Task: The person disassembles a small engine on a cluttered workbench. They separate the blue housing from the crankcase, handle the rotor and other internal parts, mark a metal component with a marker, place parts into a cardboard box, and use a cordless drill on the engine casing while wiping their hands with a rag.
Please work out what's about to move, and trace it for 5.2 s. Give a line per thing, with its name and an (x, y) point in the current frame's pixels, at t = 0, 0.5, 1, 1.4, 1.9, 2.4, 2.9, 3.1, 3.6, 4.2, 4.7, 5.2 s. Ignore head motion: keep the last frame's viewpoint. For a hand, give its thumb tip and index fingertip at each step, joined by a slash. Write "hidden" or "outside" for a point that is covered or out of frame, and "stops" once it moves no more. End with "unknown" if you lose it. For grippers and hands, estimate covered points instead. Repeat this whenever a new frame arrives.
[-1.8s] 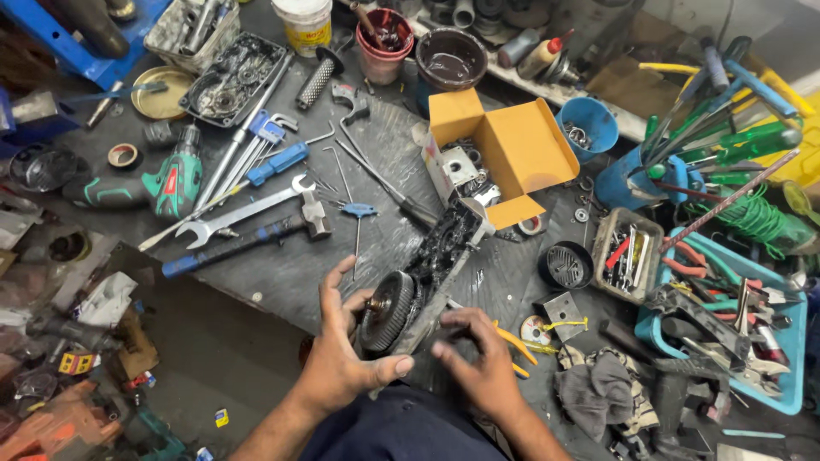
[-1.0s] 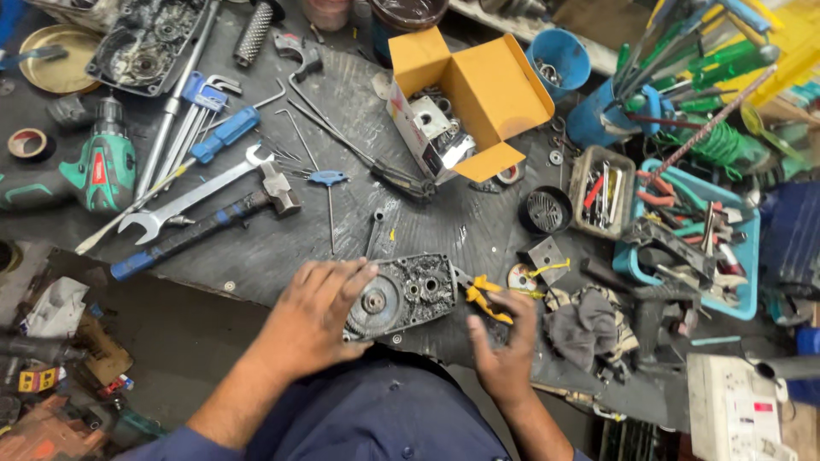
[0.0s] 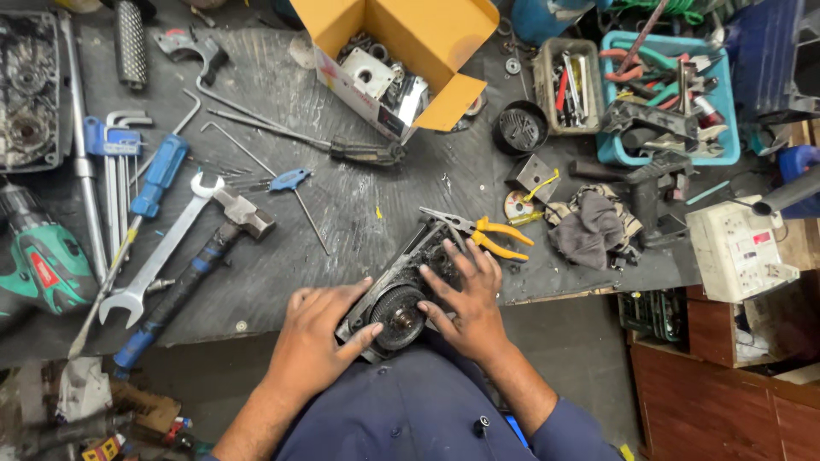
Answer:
greasy metal engine casing with large gear: (402, 295) (408, 279) (411, 264) (409, 271) (409, 271) (409, 271) (409, 271) (409, 271) (409, 271) (409, 271) (409, 271) (417, 264)
grey and striped rag: (592, 228) (592, 228) (592, 228) (592, 228) (583, 225) (578, 244) (636, 238) (609, 234) (585, 250) (575, 225) (628, 178) (613, 181)
left hand: (382, 334)/(368, 279) (374, 310)/(361, 270) (360, 269)/(349, 235) (341, 262)/(329, 238) (320, 289)/(309, 265) (534, 296)/(529, 237) (633, 328)/(658, 260) (622, 278)/(643, 254) (568, 180)/(587, 173) (564, 198)/(586, 199) (385, 336)/(315, 256) (383, 318)/(350, 257)
right hand: (421, 308)/(422, 268) (424, 289)/(461, 220) (443, 260)/(461, 214) (478, 241)/(500, 203) (575, 235)/(595, 217) (594, 232)/(600, 203) (637, 199)/(615, 172) (625, 217)/(549, 201) (548, 269)/(662, 190) (553, 251)/(587, 208) (530, 251)/(562, 206) (462, 264)/(454, 203)

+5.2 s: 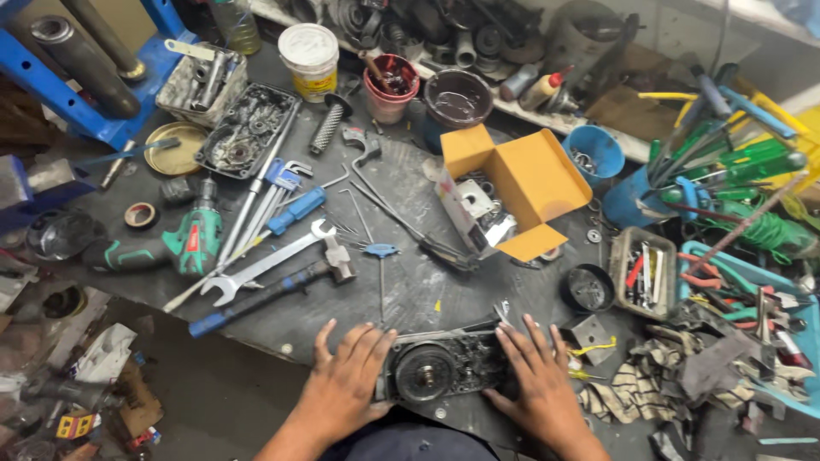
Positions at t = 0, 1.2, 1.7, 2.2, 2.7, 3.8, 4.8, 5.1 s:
greasy metal engine casing with large gear: (445, 365) (399, 308) (393, 306) stops
left hand: (389, 408)/(389, 332) (352, 362)/(350, 284) (344, 359)/(338, 284) (340, 357)/(335, 284) (338, 357)/(333, 283) (321, 323)/(323, 280) (396, 256)/(413, 244) (420, 255)/(437, 242)
right hand: (486, 392)/(500, 327) (450, 342)/(456, 285) (433, 351)/(419, 303) (438, 369)/(417, 324) (432, 371)/(413, 330) (613, 412)/(624, 403) (618, 404)/(627, 392) (607, 404)/(625, 408)

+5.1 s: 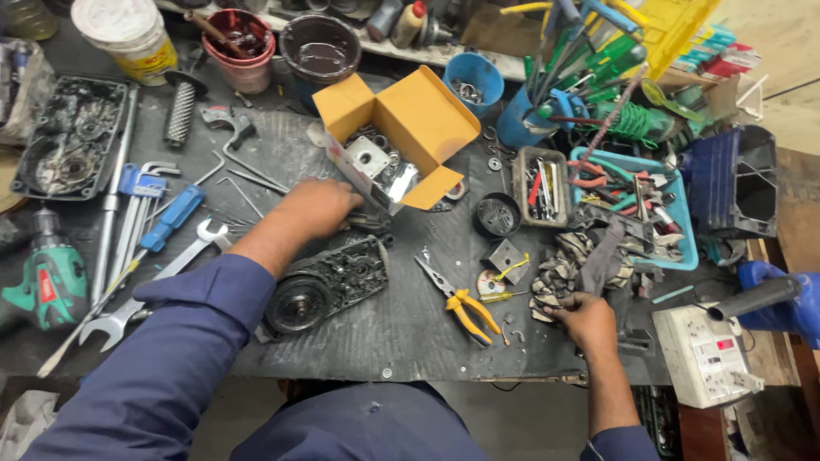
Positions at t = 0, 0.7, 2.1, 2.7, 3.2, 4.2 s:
long black-handled screwdriver: (327, 209) (278, 344) (428, 414) (405, 369) (402, 366) (398, 367)
left hand: (342, 225)/(356, 207) (291, 374)/(288, 366) (260, 336)/(234, 301) (254, 314)/(241, 293) (251, 318)/(235, 292) (308, 334)/(264, 291)
right hand: (542, 307)/(557, 305) (547, 314)/(554, 292) (479, 456)/(469, 450) (450, 451)/(448, 439) (452, 447)/(439, 434) (420, 445)/(434, 437)

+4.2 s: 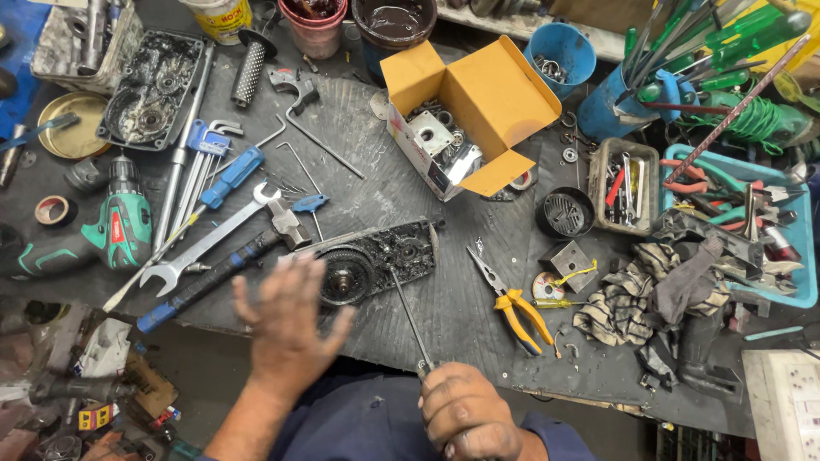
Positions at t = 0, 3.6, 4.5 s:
long black-handled screwdriver: (429, 362) (429, 383) (415, 348)
left hand: (344, 309)/(306, 260) (371, 278)/(371, 230) (381, 270)/(379, 221)
right hand: (441, 449)/(458, 444) outside (448, 410)/(442, 413)

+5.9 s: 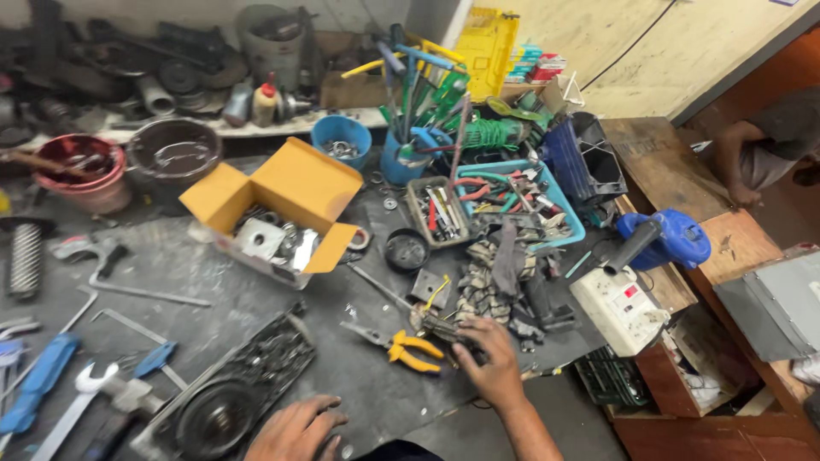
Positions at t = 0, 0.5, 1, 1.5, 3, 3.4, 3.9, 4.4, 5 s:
greasy metal engine casing with large gear: (233, 391) (233, 391) (233, 391) (233, 391) (262, 384) (264, 392) (267, 392) (268, 383) (257, 397)
grey and striped rag: (495, 275) (502, 292) (448, 308) (419, 268) (441, 320) stops
long black-handled screwdriver: (418, 314) (373, 274) stops
green cordless drill: outside outside outside outside (412, 435) (398, 425) (396, 421) (381, 430) (375, 430)
left hand: (333, 441)/(337, 419) (389, 382)/(386, 359) (462, 316)/(467, 302) (261, 413)/(241, 385) (248, 380)/(219, 343) (261, 356)/(260, 347) (269, 349)/(271, 345) (270, 353)/(265, 336) (355, 456)/(364, 442)
right hand: (458, 341)/(463, 326) (521, 294)/(530, 275) (432, 288)/(435, 269) (415, 259)/(413, 244) (434, 455)/(424, 414) (411, 453)/(403, 407) (411, 449)/(403, 403) (401, 448)/(391, 412) (401, 436)/(384, 404)

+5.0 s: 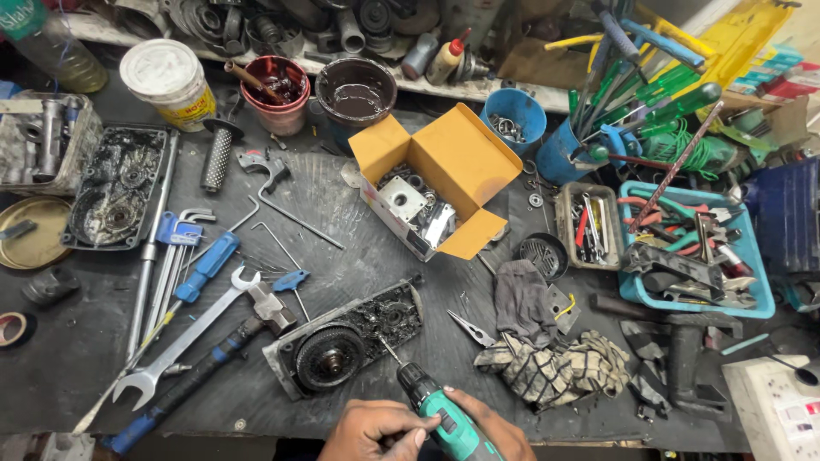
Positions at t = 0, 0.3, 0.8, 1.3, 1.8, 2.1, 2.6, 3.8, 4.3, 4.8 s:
greasy metal engine casing with large gear: (348, 338) (348, 338) (359, 340) (364, 347) (364, 339) (361, 347) (362, 356) (359, 359) (352, 355) (359, 329)
green cordless drill: (448, 424) (440, 428) (441, 431) (452, 429) (451, 425) (469, 396) (429, 392) (420, 431) (446, 438) (483, 391)
left hand: (416, 433)/(428, 423) (415, 441)/(423, 438) (381, 299)/(384, 292) (377, 319)/(387, 294) (377, 312)/(382, 279) (374, 297)/(383, 277) (383, 331)/(392, 279) (378, 348)/(390, 286) (380, 334)/(391, 273) (382, 330)/(385, 263)
right hand: (460, 432)/(453, 394) (457, 440)/(447, 403) (460, 448)/(450, 409) (445, 449)/(430, 419) (465, 452)/(453, 414) (473, 429)/(460, 393) (464, 446)/(454, 408) outside outside/(468, 457) (489, 455)/(464, 388)

